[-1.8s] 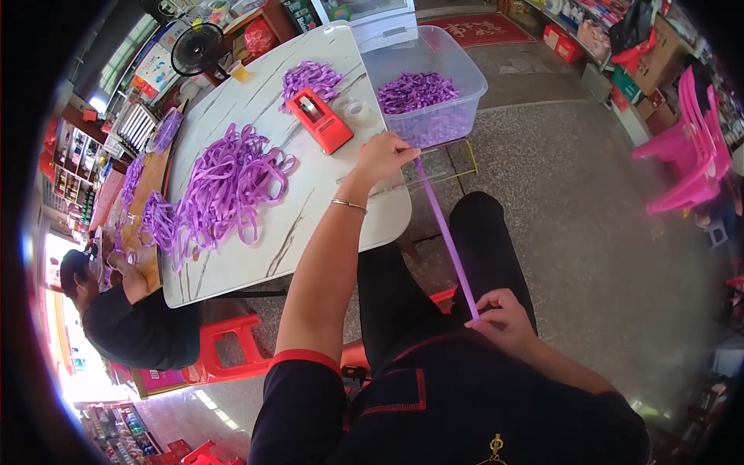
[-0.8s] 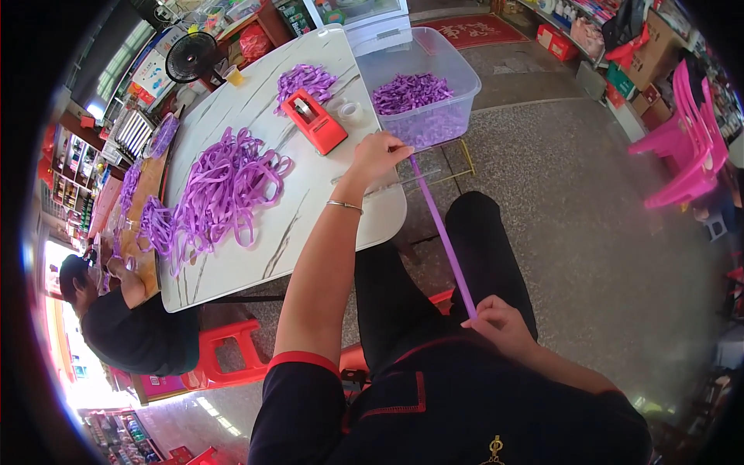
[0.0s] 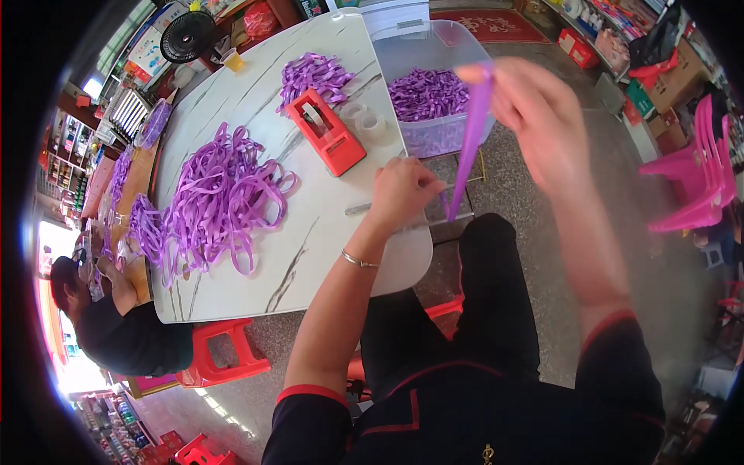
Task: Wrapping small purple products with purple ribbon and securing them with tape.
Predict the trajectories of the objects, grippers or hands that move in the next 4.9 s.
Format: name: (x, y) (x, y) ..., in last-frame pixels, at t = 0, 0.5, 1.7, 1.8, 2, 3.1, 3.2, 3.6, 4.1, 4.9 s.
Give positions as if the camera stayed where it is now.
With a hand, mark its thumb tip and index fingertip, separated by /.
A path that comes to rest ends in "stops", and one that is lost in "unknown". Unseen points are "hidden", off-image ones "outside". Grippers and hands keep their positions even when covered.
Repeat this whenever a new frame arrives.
purple ribbon loop: (471, 145) (430, 159) (449, 190) (449, 186) (440, 184) (442, 206) stops
left hand: (439, 188)/(431, 187) (427, 180)/(421, 183) (429, 184)/(424, 184) (429, 181)/(424, 181) (426, 173)/(417, 180) (435, 188)/(429, 185) (435, 184)/(428, 181) (418, 234)/(446, 240) (413, 221)/(451, 228) (435, 247)/(449, 225)
right hand: (493, 79)/(457, 81) (410, 92)/(400, 101) (461, 169)/(442, 173) (456, 153)/(437, 159) (437, 140)/(423, 150) (448, 227)/(447, 227) (449, 228)/(446, 228) (447, 228)/(447, 231) (465, 221)/(463, 237) (318, 127)/(325, 132)

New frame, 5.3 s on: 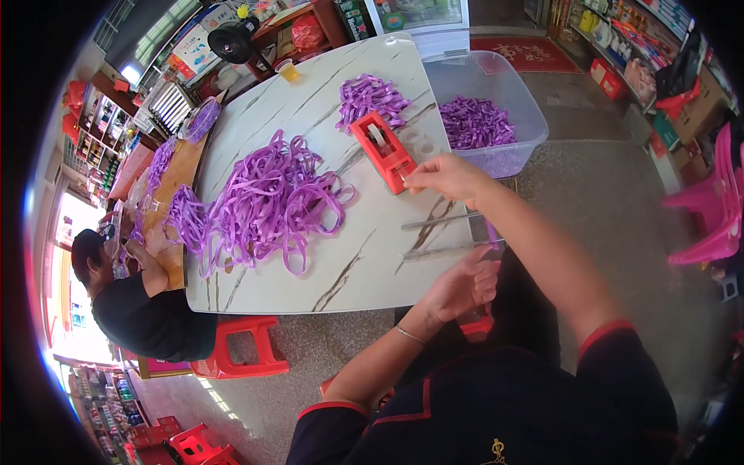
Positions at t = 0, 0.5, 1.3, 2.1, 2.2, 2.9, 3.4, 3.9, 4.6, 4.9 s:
piece of clear tape: (401, 177) (415, 174) (482, 212) (489, 229) (490, 229) hidden hidden hidden hidden hidden
right hand: (407, 183)/(410, 187) (419, 177)/(426, 175) (474, 204)/(485, 210) (491, 227)/(500, 225) (492, 228)/(500, 222) (507, 214)/(504, 226) (478, 228)/(468, 229) (485, 226)/(480, 232) (504, 212)/(496, 228) (499, 221)/(497, 229)

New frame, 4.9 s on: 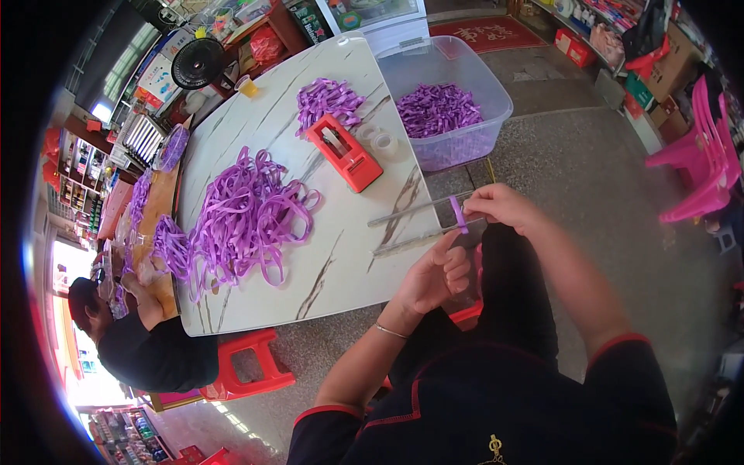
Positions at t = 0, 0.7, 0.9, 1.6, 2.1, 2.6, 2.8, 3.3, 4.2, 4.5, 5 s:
purple ribbon loop: (458, 214) (459, 214) (458, 215) (457, 217) (459, 214) (457, 216) (458, 217) (458, 216) (526, 201) (504, 247) (468, 247)
left hand: (449, 256)/(467, 229) (449, 256)/(466, 229) (448, 257)/(466, 228) (447, 256)/(464, 228) (447, 259)/(465, 229) (449, 258)/(466, 229) (449, 259)/(466, 229) (449, 256)/(466, 230) (457, 245)/(478, 228) (479, 245)/(486, 215) (449, 243)/(454, 237)
right hand: (466, 204)/(466, 212) (463, 204)/(468, 208) (468, 204)/(467, 212) (448, 217)/(441, 225) (469, 199)/(466, 219) (462, 210)/(467, 214) (458, 214)/(454, 218) (458, 206)/(448, 211) (522, 188)/(510, 189) (503, 237)/(480, 218) (463, 251)/(455, 236)

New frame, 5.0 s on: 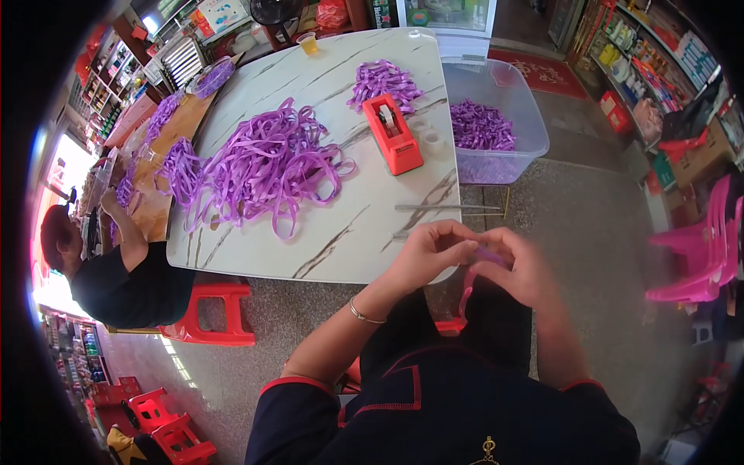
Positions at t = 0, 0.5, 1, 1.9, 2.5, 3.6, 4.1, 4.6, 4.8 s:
purple ribbon loop: (488, 255) (443, 162) hidden hidden hidden hidden hidden hidden hidden
purple ribbon loop: hidden hidden hidden (283, 126) (457, 245) (511, 241) (525, 226) (525, 236) (507, 231)
left hand: (473, 246)/(478, 242) (416, 159)/(420, 156) (342, 147)/(334, 147) (267, 70)/(275, 75) (472, 157)/(475, 167) (469, 250)/(471, 257) (518, 232)/(513, 232) (506, 182)/(507, 200) (493, 178)/(490, 198)
right hand: (483, 257)/(478, 242) (492, 245)/(485, 237) (436, 285)/(432, 275) (435, 283)/(432, 276) (472, 228)/(487, 161) (553, 232)/(547, 230) (512, 247)/(499, 240) (491, 301)/(488, 295) (513, 295)/(513, 290)

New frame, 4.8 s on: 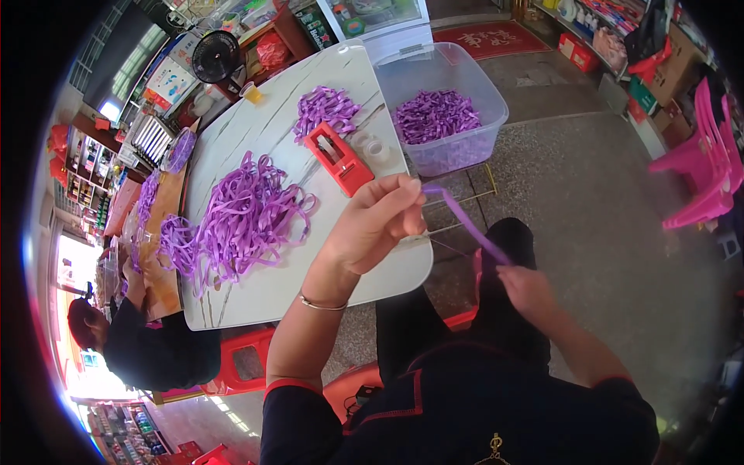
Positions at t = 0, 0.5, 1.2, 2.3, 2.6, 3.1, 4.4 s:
purple ribbon loop: (465, 220) (483, 227) (465, 267) (447, 204) (442, 217) (451, 237) (468, 287)
left hand: (413, 180)/(417, 200) (406, 247)/(404, 253) (434, 265)/(434, 257) (426, 197)/(427, 194) (436, 200)/(433, 199) (441, 203)/(433, 200) (439, 197)/(429, 195)
right hand: (503, 277)/(502, 271) (556, 211)/(554, 196) (462, 250)/(456, 271) (458, 212)/(454, 215) (450, 218)/(445, 220) (463, 260)/(457, 263) (490, 379)/(487, 372)

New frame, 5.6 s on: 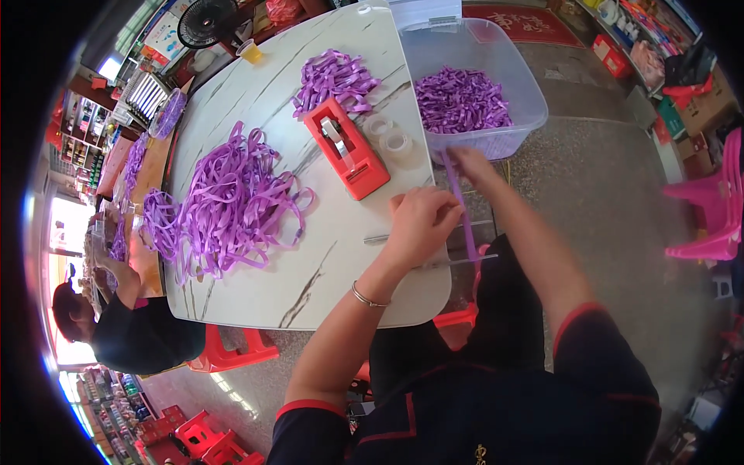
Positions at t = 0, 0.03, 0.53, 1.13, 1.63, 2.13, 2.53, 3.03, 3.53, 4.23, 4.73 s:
purple ribbon loop: (463, 209) (465, 215) (472, 282) (464, 212) (465, 237) stops
right hand: (447, 147)/(442, 157) (450, 163)/(445, 172) (489, 343)/(480, 340) (467, 163)/(450, 169) (466, 219)/(458, 222) (469, 257)/(469, 260) (469, 259)/(464, 258) (473, 249)/(468, 236) (477, 246)/(473, 241) (470, 245)/(463, 256) (465, 244)/(463, 261)

